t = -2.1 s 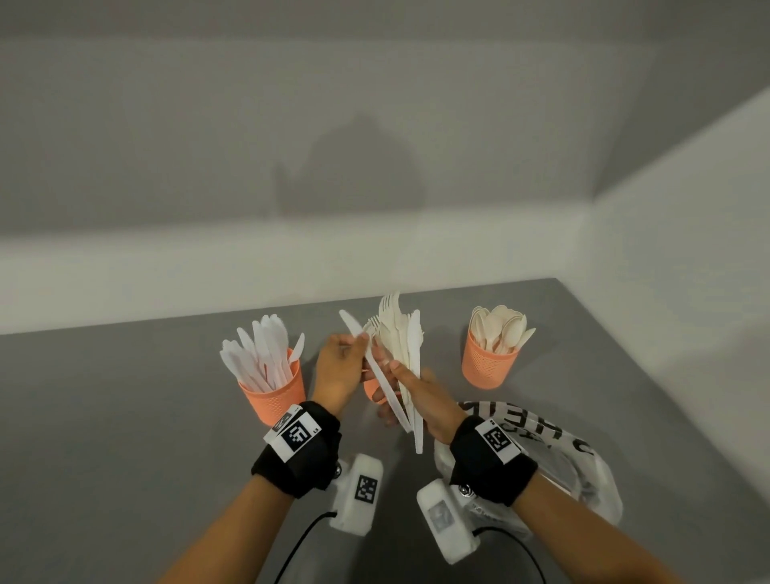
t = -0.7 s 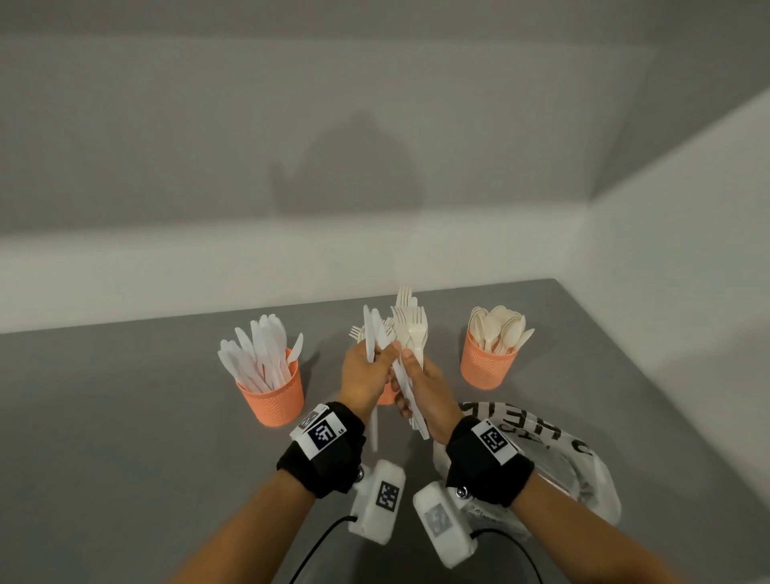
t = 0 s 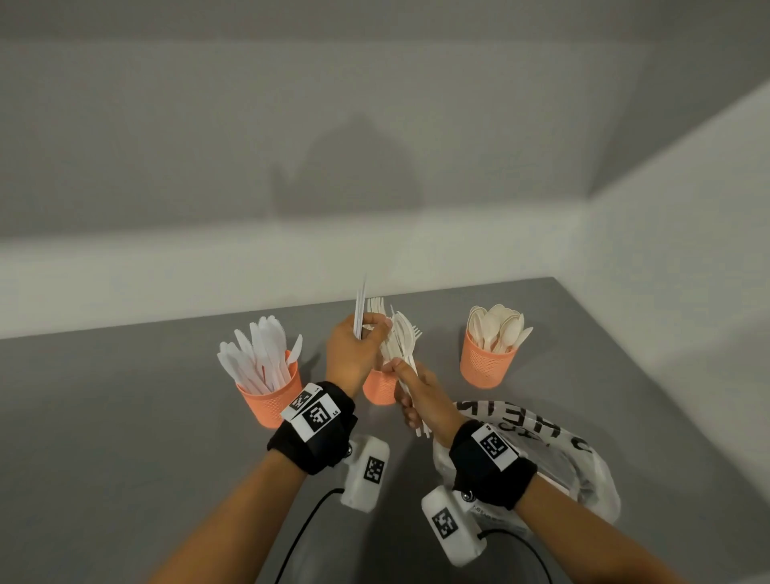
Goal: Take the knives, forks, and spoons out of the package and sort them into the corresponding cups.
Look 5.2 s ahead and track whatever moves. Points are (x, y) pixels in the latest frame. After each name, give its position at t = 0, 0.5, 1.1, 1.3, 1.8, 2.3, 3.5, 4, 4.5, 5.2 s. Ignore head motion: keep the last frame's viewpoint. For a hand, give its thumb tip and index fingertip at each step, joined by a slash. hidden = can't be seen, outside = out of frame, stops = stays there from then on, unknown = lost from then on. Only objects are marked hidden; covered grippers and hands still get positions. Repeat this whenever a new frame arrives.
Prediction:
bunch of mixed plastic cutlery: (408, 367) (409, 373) (414, 363) (414, 360) (402, 357) (396, 361) (433, 371) (429, 357) (451, 357) (484, 366)
bunch of white plastic knives: (360, 325) (373, 337) (380, 346) (366, 350) (224, 302) (266, 342) hidden hidden hidden hidden
bunch of cream plastic forks: hidden hidden hidden hidden hidden hidden (357, 338) (399, 360) (429, 359) (437, 358)
left hand: (382, 319)/(384, 322) (402, 340)/(396, 330) (396, 341)/(400, 338) (359, 324)/(376, 340) (240, 272)/(250, 311) (283, 334)/(289, 345) (376, 320)/(385, 329) (429, 345)/(431, 371) (450, 346)/(461, 360) (469, 345)/(476, 357)
right hand: (394, 359)/(382, 367) (394, 371)/(383, 378) (405, 350)/(386, 365) (404, 354)/(388, 373) (391, 353)/(382, 358) (386, 352)/(368, 357) (430, 349)/(401, 363) (436, 353)/(418, 370) (454, 354)/(454, 347) (478, 348)/(463, 354)

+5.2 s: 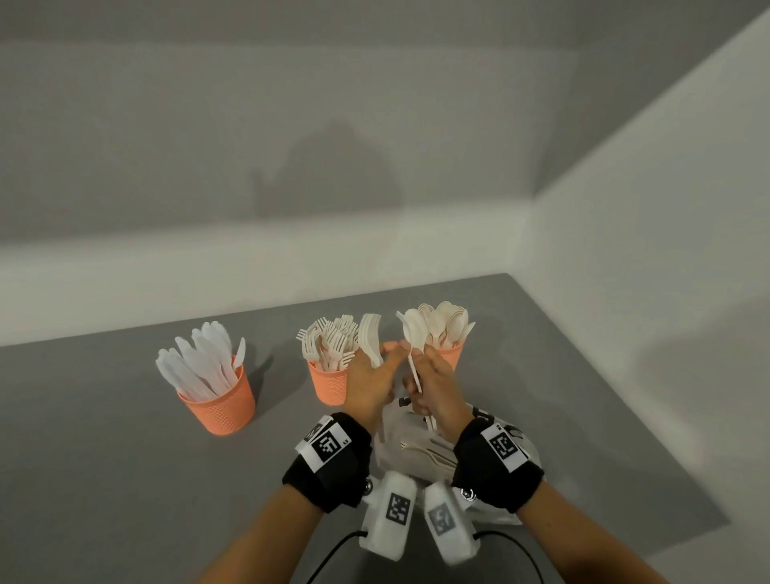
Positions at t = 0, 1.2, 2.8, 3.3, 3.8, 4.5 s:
clear plastic bag with black lettering: (445, 455) (445, 455) (445, 455) (451, 471) (459, 467) (448, 460)
bunch of mixed plastic cutlery: (419, 361) (459, 301) hidden hidden hidden hidden
bunch of cream plastic forks: (373, 355) (291, 297) hidden hidden hidden hidden
left hand: (404, 341)/(411, 352) (293, 275)/(314, 300) (358, 332)/(334, 315) (420, 414)/(423, 413) (406, 436)/(422, 412) (388, 424)/(402, 402)
right hand: (414, 344)/(399, 350) (466, 284)/(462, 269) (422, 330)/(435, 302) (435, 442)/(445, 447) (449, 461)/(444, 439) (440, 449)/(440, 440)

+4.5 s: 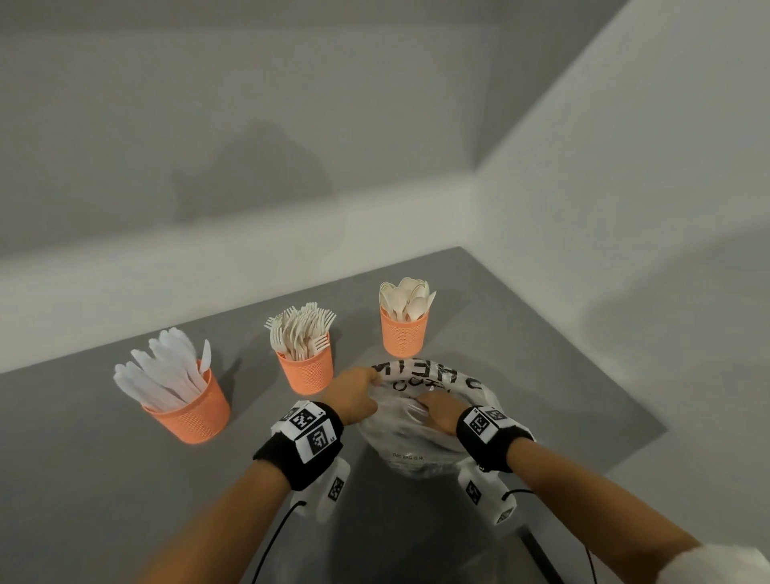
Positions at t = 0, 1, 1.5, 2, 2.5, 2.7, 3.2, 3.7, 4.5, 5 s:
clear plastic bag with black lettering: (427, 419) (419, 428) (428, 413) (424, 426) (465, 407) stops
bunch of mixed plastic cutlery: hidden (418, 418) (422, 410) (432, 339) (335, 322) (327, 325) (294, 359) (310, 347) (317, 346) (318, 342)
bunch of white plastic knives: hidden hidden hidden hidden hidden hidden hidden hidden (297, 362) (260, 366)
left hand: (367, 399)/(378, 378) (358, 394)/(369, 382) (362, 390)/(374, 372) (380, 363)/(389, 368) (289, 344)/(341, 350) (308, 325)/(318, 367) (303, 324)/(313, 332) (298, 322)/(296, 325) (292, 334)/(310, 340) (281, 330)/(282, 340)
right hand: (419, 415)/(418, 407) (412, 428)/(415, 416) (428, 421)/(425, 411) (408, 332)/(416, 349) (307, 325)/(312, 334) (306, 336)/(307, 336) (275, 385)/(272, 373) (286, 362)/(291, 363) (298, 344)/(287, 358) (309, 360)/(306, 358)

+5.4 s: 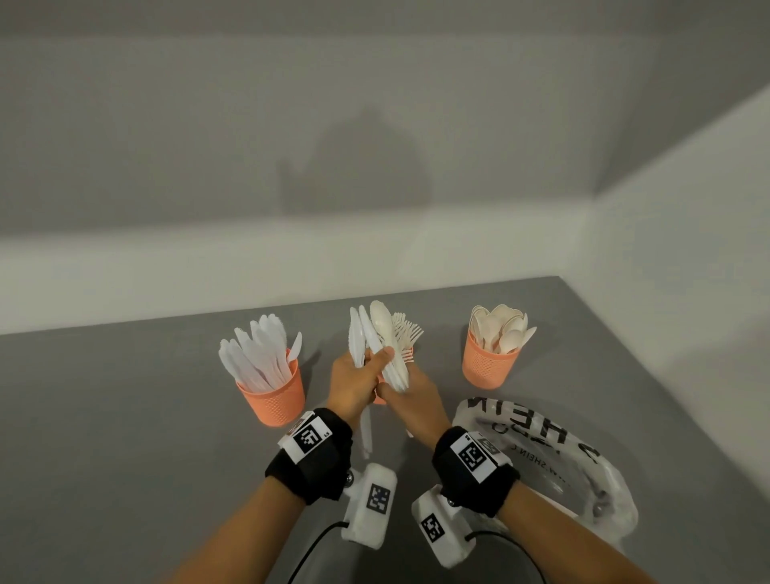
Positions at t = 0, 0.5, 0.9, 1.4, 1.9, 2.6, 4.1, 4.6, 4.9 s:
bunch of mixed plastic cutlery: (395, 361) (392, 366) (378, 369) (387, 372) (389, 374) (395, 373) (401, 369) (410, 364) (403, 360)
bunch of white plastic knives: (361, 371) (311, 368) (239, 285) (272, 341) hidden hidden hidden hidden hidden
white plastic knife: hidden hidden hidden hidden hidden (377, 340) (266, 341) hidden hidden
left hand: (389, 350)/(389, 354) (309, 325)/(321, 353) (254, 274)/(247, 276) (285, 325)/(276, 311) (308, 311)/(293, 291) (403, 325)/(405, 354) (262, 329)/(258, 303) (295, 337)/(283, 314) (392, 346)/(386, 336)
right hand: (371, 378)/(379, 358) (395, 356)/(376, 364) (377, 363)/(366, 374) (387, 364)/(376, 379) (374, 361)/(360, 368) (380, 371)/(373, 363) (401, 349)/(380, 365) (411, 349)/(393, 366) (399, 345)/(390, 357)

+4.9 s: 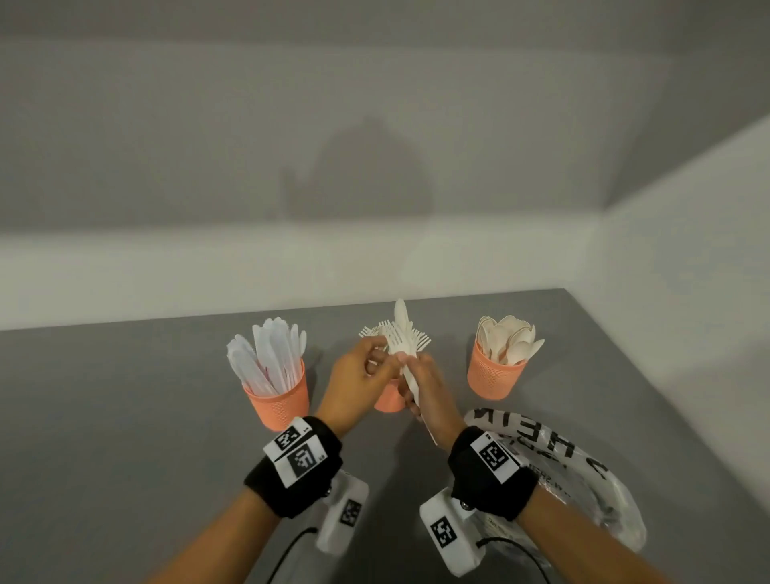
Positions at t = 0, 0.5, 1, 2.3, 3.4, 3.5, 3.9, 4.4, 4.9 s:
clear plastic bag with black lettering: (561, 478) (561, 478) (561, 478) (561, 478) (561, 478) (561, 478) (561, 478) (545, 510) (544, 507)
bunch of mixed plastic cutlery: (410, 368) (441, 356) (479, 378) (505, 339) hidden hidden hidden hidden hidden
cream plastic fork: (411, 376) (381, 366) (445, 355) (402, 345) hidden hidden hidden hidden hidden
left hand: (400, 353)/(394, 343) (396, 331)/(399, 347) (471, 335)/(467, 336) (396, 340)/(397, 327) (430, 345)/(397, 327) (415, 348)/(396, 335) (456, 350)/(458, 327) (477, 462)/(476, 435) (468, 454)/(474, 420)
right hand: (407, 353)/(397, 365) (440, 362)/(434, 376) (460, 353)/(465, 340) (521, 336)/(504, 323) (479, 346)/(494, 311) (478, 349)/(491, 311) (484, 362)/(492, 371) (518, 511)/(500, 471) (501, 490)/(504, 462)

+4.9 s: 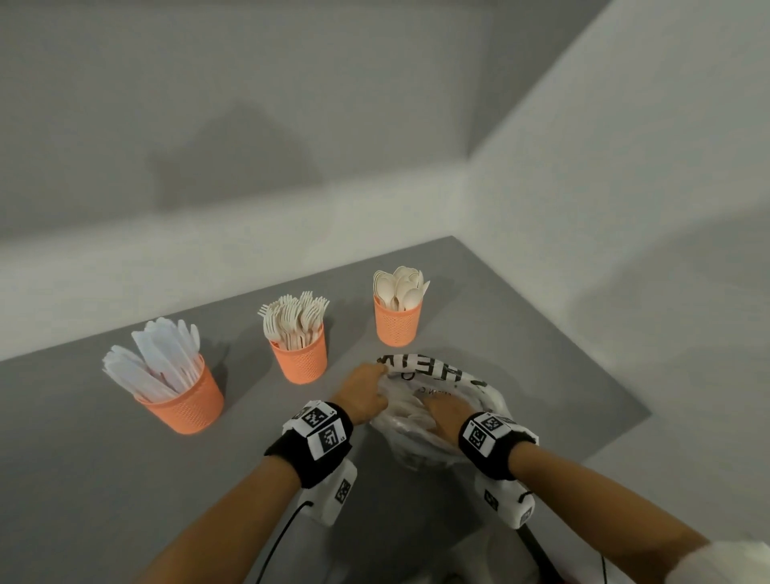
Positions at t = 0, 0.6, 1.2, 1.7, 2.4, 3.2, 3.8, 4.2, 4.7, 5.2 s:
clear plastic bag with black lettering: (436, 413) (433, 402) (446, 393) (427, 391) stops
bunch of mixed plastic cutlery: hidden (429, 404) (444, 330) (369, 287) (303, 333) (318, 327) (315, 333) (320, 315) (357, 338) (414, 247)
bunch of cream plastic forks: hidden hidden hidden hidden hidden (274, 326) (249, 321) (274, 308) (315, 305) (272, 254)
left hand: (381, 395)/(383, 366) (372, 377)/(376, 369) (394, 355)/(397, 351) (316, 330)/(349, 349) (278, 309)/(288, 321) (304, 321)/(299, 332) (249, 296)/(265, 312) (308, 295)/(297, 304) (335, 299)/(333, 300) (278, 239)/(289, 245)
right hand: (416, 417)/(417, 394) (431, 412)/(426, 394) (424, 330)/(432, 344) (353, 267)/(354, 282) (285, 323)/(281, 342) (288, 325)/(304, 320) (284, 325)/(288, 322) (321, 307)/(322, 326) (343, 317)/(335, 338) (413, 230)/(397, 220)

